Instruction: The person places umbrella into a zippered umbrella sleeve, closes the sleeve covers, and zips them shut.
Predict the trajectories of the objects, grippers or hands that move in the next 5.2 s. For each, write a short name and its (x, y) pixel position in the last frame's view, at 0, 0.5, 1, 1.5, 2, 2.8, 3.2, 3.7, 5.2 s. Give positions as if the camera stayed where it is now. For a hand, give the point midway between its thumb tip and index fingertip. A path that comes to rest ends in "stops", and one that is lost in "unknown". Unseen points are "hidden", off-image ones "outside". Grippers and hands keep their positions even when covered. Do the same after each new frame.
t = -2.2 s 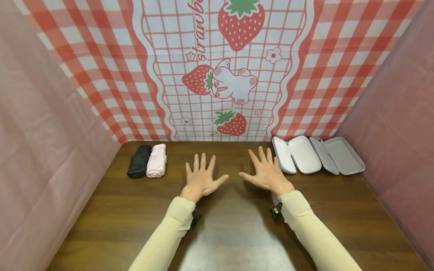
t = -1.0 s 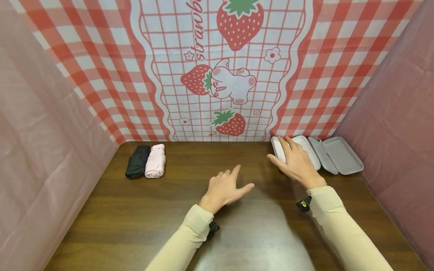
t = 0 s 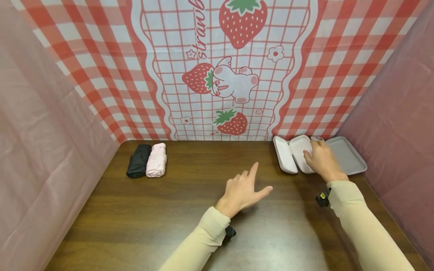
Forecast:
pink zippered umbrella case with white lining: (297, 154) (297, 154) (297, 155) (296, 154) (292, 158) (288, 165) (283, 168) (278, 170) (258, 172)
left hand: (268, 174) (272, 173) (270, 173) (268, 174) (271, 172) (273, 172) (270, 172) (268, 170) (246, 176)
right hand: (311, 145) (315, 151) (321, 157) (322, 158) (320, 161) (314, 164) (309, 167) (302, 171) (284, 177)

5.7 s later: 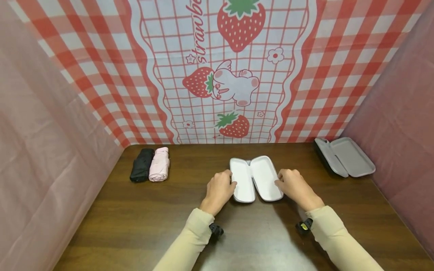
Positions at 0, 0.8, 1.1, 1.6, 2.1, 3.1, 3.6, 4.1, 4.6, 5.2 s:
pink zippered umbrella case with white lining: (256, 179) (249, 181) (245, 182) (243, 182) (240, 183) (237, 183) (237, 183) (237, 185) (237, 188) (237, 189)
left hand: (237, 179) (228, 179) (224, 181) (221, 181) (219, 183) stops
right hand: (281, 180) (275, 183) (272, 185) (269, 186) (267, 187) (261, 184) (261, 182) (261, 184) (261, 184) (259, 181)

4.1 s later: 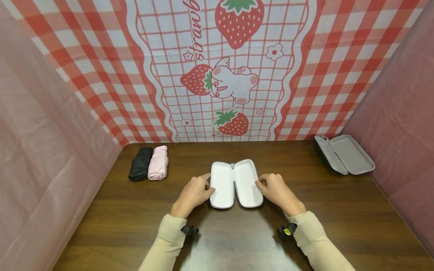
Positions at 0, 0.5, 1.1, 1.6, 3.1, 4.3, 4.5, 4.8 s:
pink zippered umbrella case with white lining: (236, 184) (236, 186) (236, 188) (235, 188) (235, 191) stops
left hand: (217, 181) (217, 183) (217, 183) (215, 179) (186, 167) (169, 158) stops

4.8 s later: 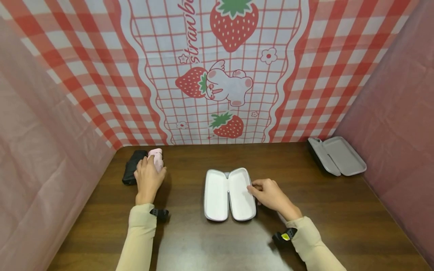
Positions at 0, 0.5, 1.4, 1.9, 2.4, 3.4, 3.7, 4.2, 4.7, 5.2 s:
folded pink umbrella: (153, 166) (154, 165) (162, 164) (173, 166) (174, 167) (174, 167) (170, 166) (161, 169) (166, 172) (180, 172)
left hand: (164, 162) (163, 164) (168, 171) (173, 173) (175, 172) (176, 173) (170, 172) (167, 172) (169, 175) (181, 174)

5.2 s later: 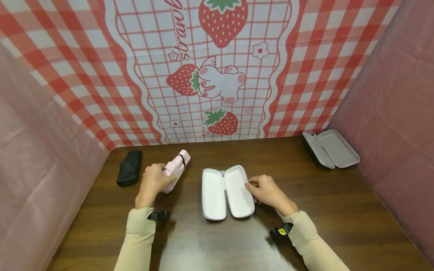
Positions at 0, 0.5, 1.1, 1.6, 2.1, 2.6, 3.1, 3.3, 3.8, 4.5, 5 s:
pink zippered umbrella case with white lining: (227, 193) (229, 190) (230, 190) (228, 189) (227, 189) (227, 189) (228, 189) (228, 188) (227, 188) (231, 184) (231, 185)
folded pink umbrella: (174, 172) (182, 170) (192, 172) (199, 173) (209, 178) (213, 182) (214, 186) (214, 187) (214, 187) (218, 185) (218, 185)
left hand: (176, 174) (182, 173) (191, 173) (199, 176) (210, 180) (214, 185) (215, 189) (216, 189) (213, 192) (210, 185) (211, 186)
right hand: (249, 186) (251, 184) (251, 183) (250, 184) (249, 185) (249, 184) (250, 184) (250, 184) (251, 185) (254, 179) (253, 177)

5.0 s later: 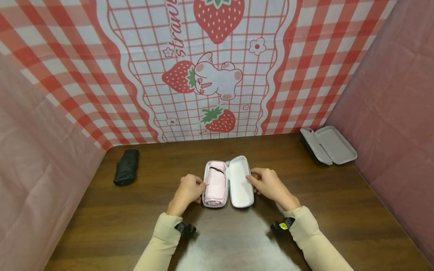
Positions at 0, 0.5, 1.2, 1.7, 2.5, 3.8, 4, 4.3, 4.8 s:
folded pink umbrella: (216, 184) (218, 185) (222, 186) (222, 187) (225, 188) hidden hidden hidden hidden
left hand: (209, 185) (210, 187) (212, 188) (214, 184) (218, 186) (216, 183) (215, 182) (216, 182) (221, 181)
right hand: (250, 175) (246, 172) (245, 173) (244, 174) (244, 175) (235, 185) (235, 188) (234, 190) (233, 191)

